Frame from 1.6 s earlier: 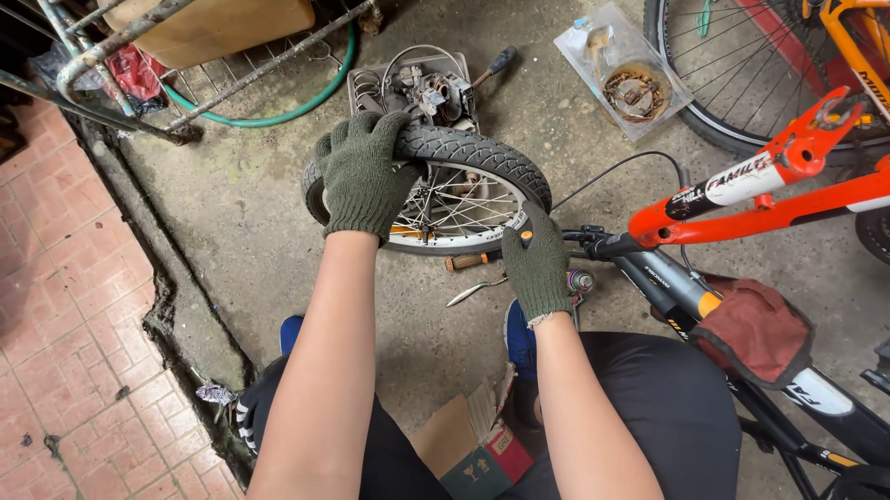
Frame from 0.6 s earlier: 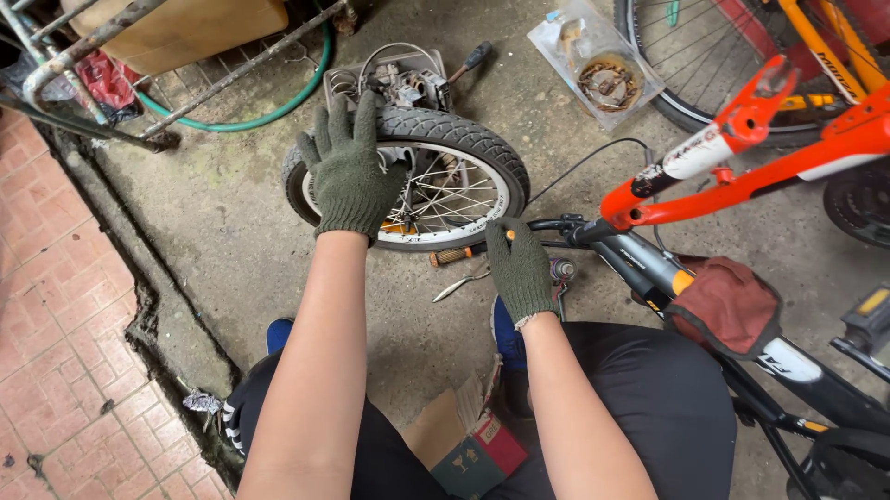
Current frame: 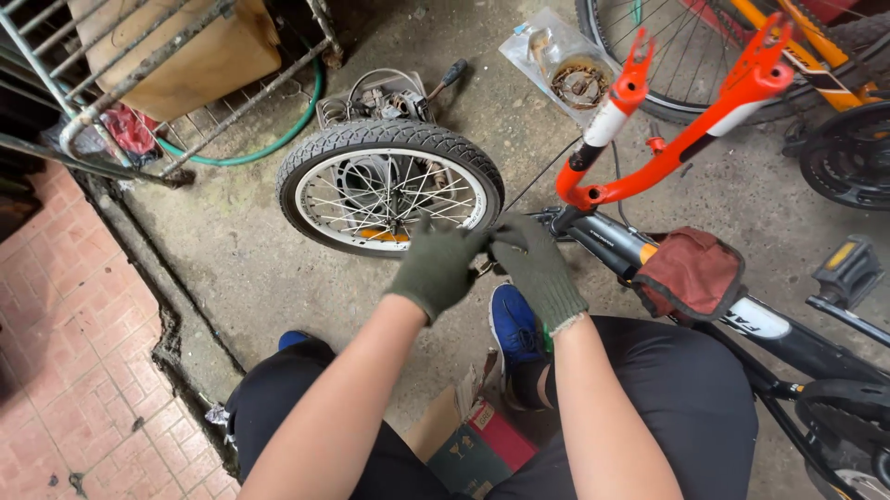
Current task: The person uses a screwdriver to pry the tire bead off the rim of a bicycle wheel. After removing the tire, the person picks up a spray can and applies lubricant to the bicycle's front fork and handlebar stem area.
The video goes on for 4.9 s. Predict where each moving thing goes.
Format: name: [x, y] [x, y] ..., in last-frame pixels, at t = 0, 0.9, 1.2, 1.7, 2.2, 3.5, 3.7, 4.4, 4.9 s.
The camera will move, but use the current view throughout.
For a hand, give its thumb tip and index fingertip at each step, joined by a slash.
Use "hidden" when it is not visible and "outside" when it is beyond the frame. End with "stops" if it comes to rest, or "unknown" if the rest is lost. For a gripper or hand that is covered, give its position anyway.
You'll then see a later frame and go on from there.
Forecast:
dark-handled screwdriver: hidden [436, 307] [420, 303] [409, 328] [440, 337] [475, 324] [475, 324] [475, 324] hidden
old white toothbrush: [454, 288] [454, 288] [454, 288] [475, 301] [474, 297] [520, 264] [525, 246] [506, 227] [569, 326]
blue lubricant spray can with red straw: [543, 268] [543, 268] [543, 268] [543, 268] [543, 268] [543, 268] [543, 268] [524, 283] [671, 370]
left hand: [469, 274]/[487, 235] [418, 313]/[396, 291] [424, 315]/[421, 324] [395, 347]/[390, 343] [430, 319]/[427, 318] [512, 296]/[512, 255] [517, 280]/[517, 245] [499, 242]/[497, 239] [554, 332]/[572, 293]
right hand: [495, 250]/[490, 223] [429, 336]/[440, 345] [413, 339]/[423, 329] [454, 301]/[461, 307] [467, 314]/[471, 320] [555, 278]/[560, 258] [539, 280]/[548, 254] [523, 287]/[532, 280] [747, 394]/[739, 346]

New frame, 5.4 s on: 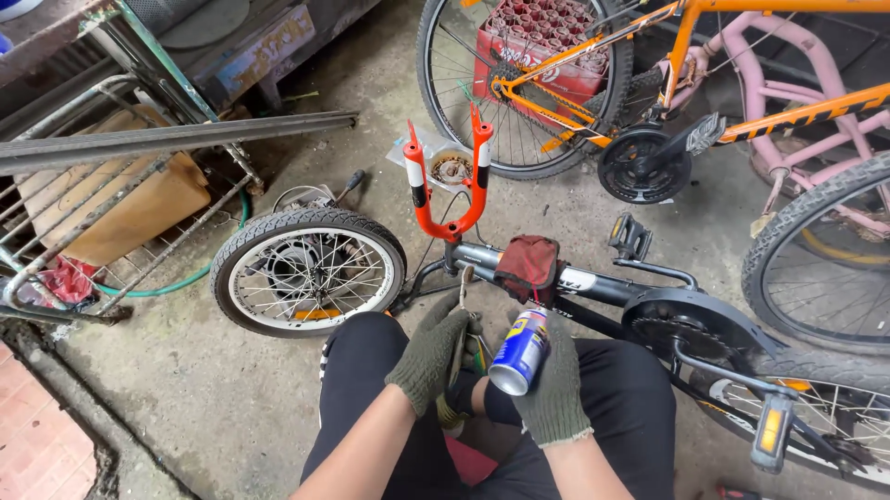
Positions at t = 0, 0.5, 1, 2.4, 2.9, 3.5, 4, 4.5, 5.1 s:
old white toothbrush: [462, 296] [483, 291] [482, 296] [486, 305] [484, 304] [487, 301] [489, 310] stops
blue lubricant spray can with red straw: [520, 350] [574, 372] [549, 343] [536, 343] [532, 345] [539, 340] [545, 344] stops
left hand: [462, 314]/[473, 295] [480, 310]/[482, 272] [480, 310]/[487, 286] [484, 345]/[491, 308] [482, 334]/[487, 296] [485, 340]/[499, 327] [481, 344]/[493, 310] [483, 334]/[493, 306] [491, 331]/[505, 323]
right hand: [556, 323]/[532, 312] [567, 354]/[604, 312] [526, 343]/[555, 307] [506, 325]/[538, 308] [500, 336]/[527, 310] [519, 342]/[541, 313] [526, 345]/[550, 314] [523, 324]/[559, 314] [526, 323]/[558, 309]

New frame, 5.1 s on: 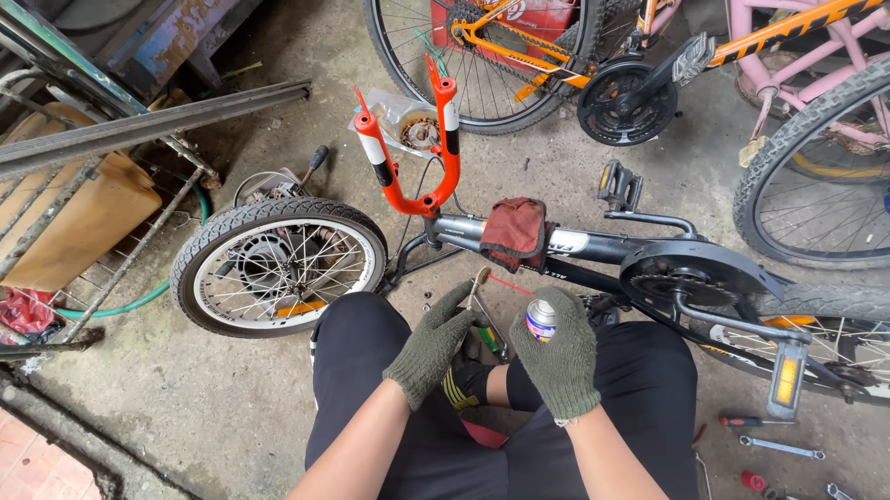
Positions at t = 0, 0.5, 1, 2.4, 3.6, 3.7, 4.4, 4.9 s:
old white toothbrush: [473, 294] [475, 295] [470, 294] [374, 271] [483, 276] [495, 257] [437, 229] [439, 241]
blue lubricant spray can with red straw: [541, 321] [542, 323] [540, 323] [469, 303] [451, 307] stops
left hand: [474, 317]/[489, 305] [474, 319]/[488, 305] [469, 319]/[484, 303] [373, 288]/[378, 274] [378, 245]/[367, 223] [357, 200]/[328, 178] [350, 108]/[373, 101] [364, 114]/[390, 102]
right hand: [512, 301]/[544, 282] [517, 298]/[551, 284] [519, 319]/[540, 293] [464, 317]/[460, 279] [505, 299]/[486, 287] [514, 298]/[508, 282] [451, 258]/[461, 236] [444, 277]/[457, 266]

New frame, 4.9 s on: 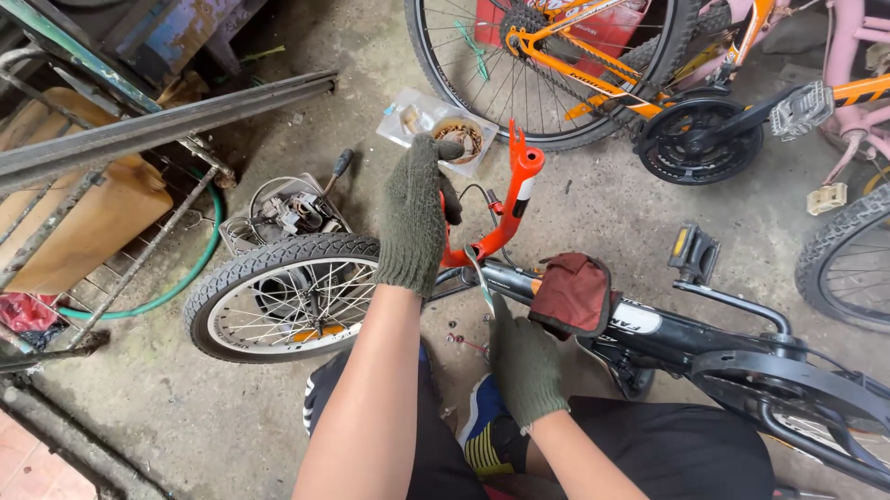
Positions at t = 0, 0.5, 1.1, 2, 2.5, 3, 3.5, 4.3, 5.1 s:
old white toothbrush: [483, 283] [491, 287] [492, 279] [486, 286] [492, 276] [496, 274] [492, 265] [501, 268] [494, 245]
left hand: [433, 169]/[456, 144] [439, 162]/[474, 162] [442, 146]/[471, 164] [436, 183]/[455, 127] [434, 189]/[458, 136] [450, 155]/[475, 158] [438, 162]/[465, 176] [445, 156]/[473, 164] [455, 152]/[493, 164]
right hand: [487, 325]/[501, 313] [492, 326]/[506, 326] [501, 324]/[502, 286] [486, 331]/[490, 302] [503, 316]/[508, 278] [510, 322]/[513, 283] [503, 311]/[511, 272] [529, 300]/[537, 290] [488, 247]/[490, 231]

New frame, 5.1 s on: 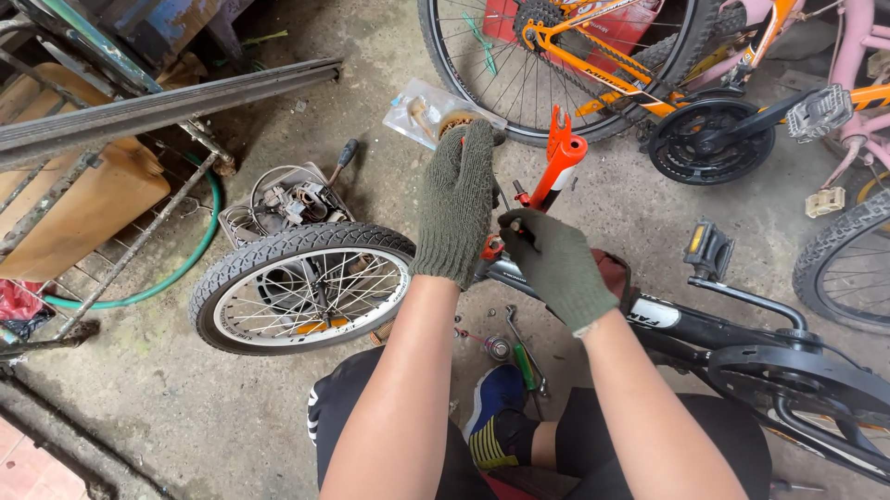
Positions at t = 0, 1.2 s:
left hand: [480, 135]/[517, 148] [471, 140]/[496, 142]
right hand: [500, 235]/[502, 219] [506, 232]/[509, 242]

